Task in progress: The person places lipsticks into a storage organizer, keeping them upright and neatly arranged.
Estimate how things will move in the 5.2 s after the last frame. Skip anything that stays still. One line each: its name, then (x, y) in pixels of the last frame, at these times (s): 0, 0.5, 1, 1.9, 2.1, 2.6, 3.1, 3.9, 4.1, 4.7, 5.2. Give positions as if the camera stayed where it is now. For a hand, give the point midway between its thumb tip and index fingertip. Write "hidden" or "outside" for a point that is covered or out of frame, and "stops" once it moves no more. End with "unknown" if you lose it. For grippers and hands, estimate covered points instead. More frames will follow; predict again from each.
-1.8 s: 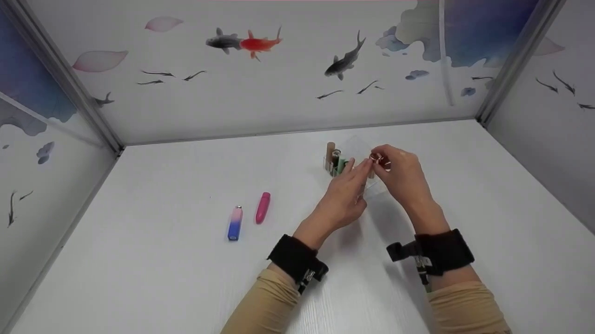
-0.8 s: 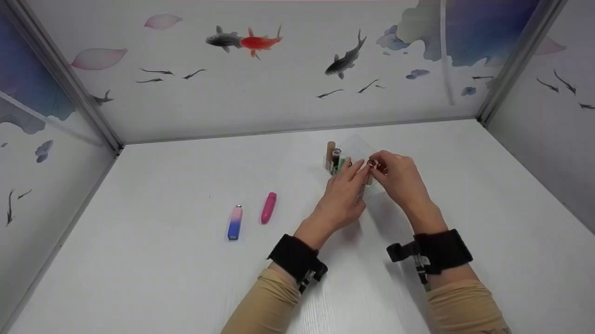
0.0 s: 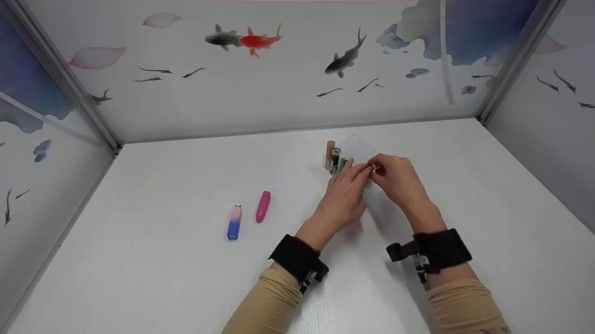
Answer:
pink-to-blue gradient lipstick: (234, 223) (234, 223) (234, 223) (234, 223) (234, 223) (235, 222) (238, 223) (248, 207) (256, 200) (278, 175) (320, 159)
left hand: (368, 181) (369, 183) (356, 178) (265, 192) (245, 202) (238, 220) (243, 223) (256, 208) (263, 203) (287, 177) (322, 162)
right hand: (373, 170) (373, 174) (375, 167) (308, 197) (289, 206) (254, 216) (252, 214) (262, 194) (268, 189) (294, 164) (330, 148)

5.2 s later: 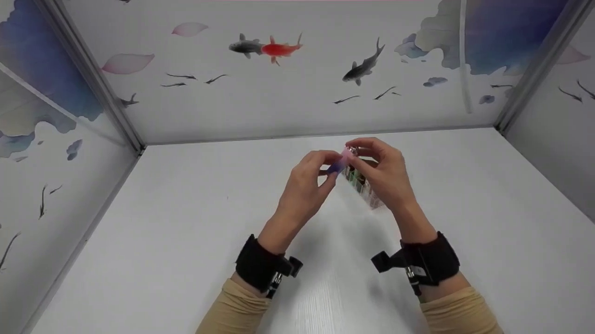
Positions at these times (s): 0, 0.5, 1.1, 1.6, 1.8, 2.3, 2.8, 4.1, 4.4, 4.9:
pink-to-blue gradient lipstick: (340, 163) (370, 156) (382, 158) (384, 164) (384, 166) (383, 170) (383, 172) hidden hidden (381, 175)
left hand: (341, 166) (370, 158) (379, 163) (379, 170) (378, 172) (381, 174) (378, 179) (377, 184) (377, 185) (375, 179)
right hand: (350, 153) (377, 144) (386, 148) (387, 151) (387, 154) (385, 159) (383, 164) (383, 169) (383, 169) (383, 159)

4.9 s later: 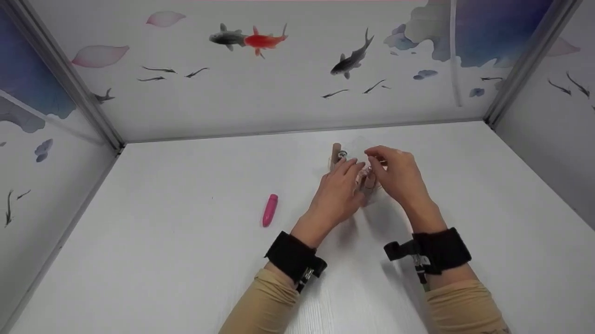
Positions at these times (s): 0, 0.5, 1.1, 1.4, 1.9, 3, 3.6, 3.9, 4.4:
hot pink lipstick: (270, 211) (270, 211) (270, 211) (270, 211) (271, 208) (285, 214) (304, 178) (324, 159) (356, 147)
left hand: (364, 178) (324, 173) (275, 195) (270, 203) (272, 220) (293, 203) (312, 170) (326, 154) (355, 148)
right hand: (372, 157) (347, 162) (299, 192) (285, 201) (279, 209) (297, 211) (307, 177) (328, 157) (362, 140)

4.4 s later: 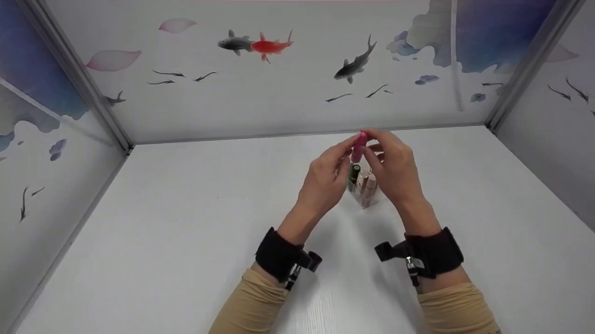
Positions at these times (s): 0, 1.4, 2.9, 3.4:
hot pink lipstick: (359, 148) (365, 166) (364, 173) hidden
left hand: (357, 148) (363, 166) (366, 172) (367, 173)
right hand: (365, 141) (373, 155) (369, 163) (369, 163)

